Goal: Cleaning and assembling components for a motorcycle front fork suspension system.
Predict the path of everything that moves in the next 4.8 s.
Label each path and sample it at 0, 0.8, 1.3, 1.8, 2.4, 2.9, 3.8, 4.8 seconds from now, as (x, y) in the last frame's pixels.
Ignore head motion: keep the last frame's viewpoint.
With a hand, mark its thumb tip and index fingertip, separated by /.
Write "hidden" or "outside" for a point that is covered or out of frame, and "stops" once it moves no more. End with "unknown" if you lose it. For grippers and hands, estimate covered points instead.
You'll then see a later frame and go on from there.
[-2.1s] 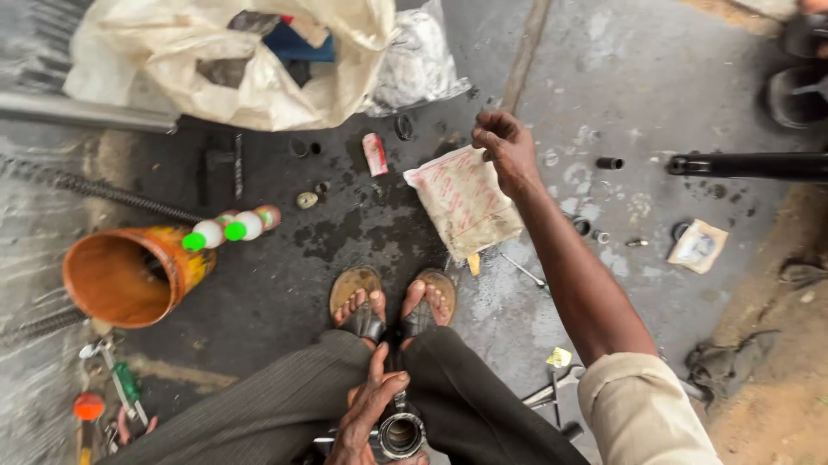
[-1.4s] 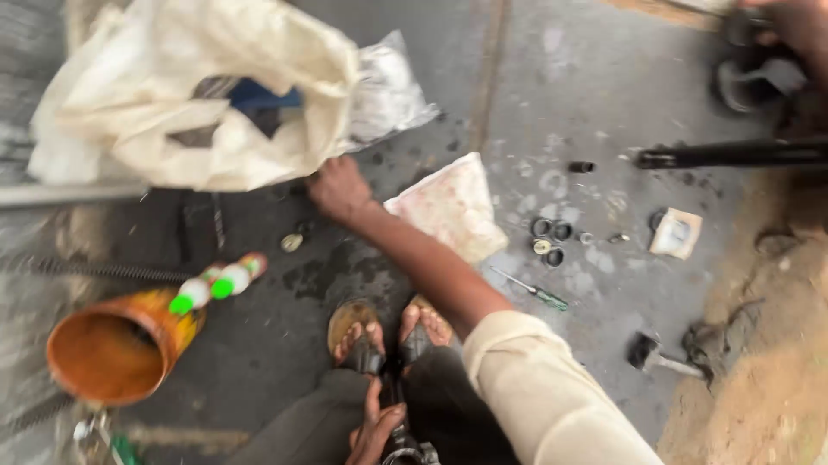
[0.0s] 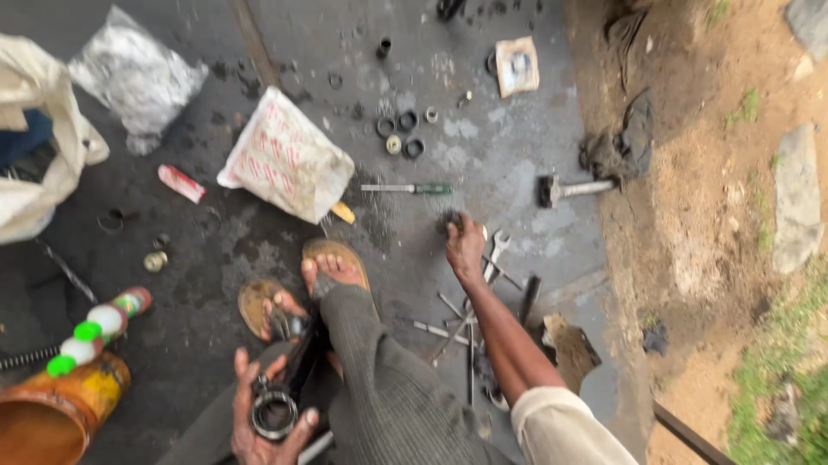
black fork outer tube: (285, 394) (300, 426) (311, 448) (272, 402) (255, 435) (262, 427) (279, 402) (303, 420)
black rubber oil seal: (493, 62) (485, 110) (477, 265) (261, 461) (255, 437) (260, 428) (275, 403) (313, 443)
black rubber ring: (452, 221) (434, 255) stops
right hand: (456, 225)/(465, 213) (480, 118)/(487, 112) (511, 265)/(486, 260) (292, 450)/(246, 444) (268, 444)/outside (274, 454)/(222, 450) (296, 444)/(238, 429) (510, 273)/(508, 260)

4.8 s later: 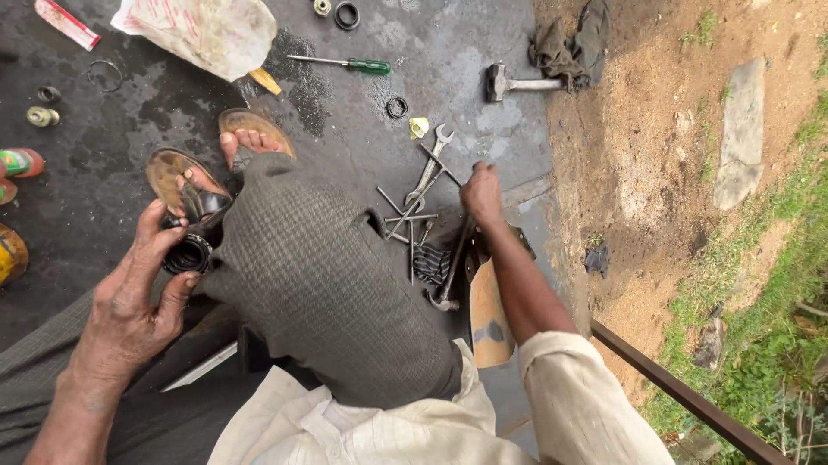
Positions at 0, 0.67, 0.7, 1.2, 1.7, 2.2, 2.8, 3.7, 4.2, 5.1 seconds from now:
black fork outer tube: (192, 245) (165, 245) (152, 250) (70, 280) (124, 277) (101, 278) (98, 274) (117, 277) (119, 270) (144, 267)
steel hammer: (510, 84) (497, 119) (494, 123) (444, 138) (483, 229) (69, 325) (24, 357) (57, 350) (51, 358) (120, 323)
left hand: (197, 274)/(182, 234) (150, 288)/(129, 241) (145, 289)/(119, 241) (101, 295)/(48, 253) (144, 290)/(92, 240) (133, 295)/(85, 261) (134, 292)/(81, 255) (154, 283)/(91, 258) (156, 288)/(100, 258) (183, 278)/(111, 246)
right hand: (475, 180)/(476, 168) (514, 148)/(517, 121) (512, 150)/(516, 125) (480, 140)/(496, 131) (497, 80)/(507, 60) (205, 253)/(194, 227) (190, 270)/(166, 255) (195, 270)/(178, 257) (174, 280)/(148, 263) (223, 259)/(209, 253)

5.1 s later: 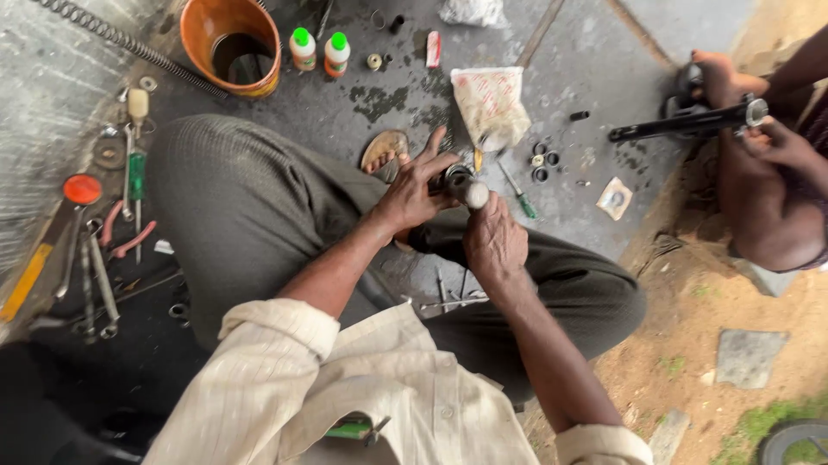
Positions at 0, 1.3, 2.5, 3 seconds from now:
black fork outer tube: (454, 178) (461, 181) (414, 213) (463, 145)
steel hammer: (470, 192) (609, 141) (526, 34) (526, 34)
dark metal-lined seal ring: hidden outside (519, 36) (532, 57)
left hand: (461, 202)/(461, 155) (463, 174)/(465, 163) (423, 257)/(424, 253) (455, 121)/(449, 110)
right hand: (482, 214)/(490, 205) (565, 167)/(575, 168) (522, 51)/(530, 32) (540, 68)/(527, 69)

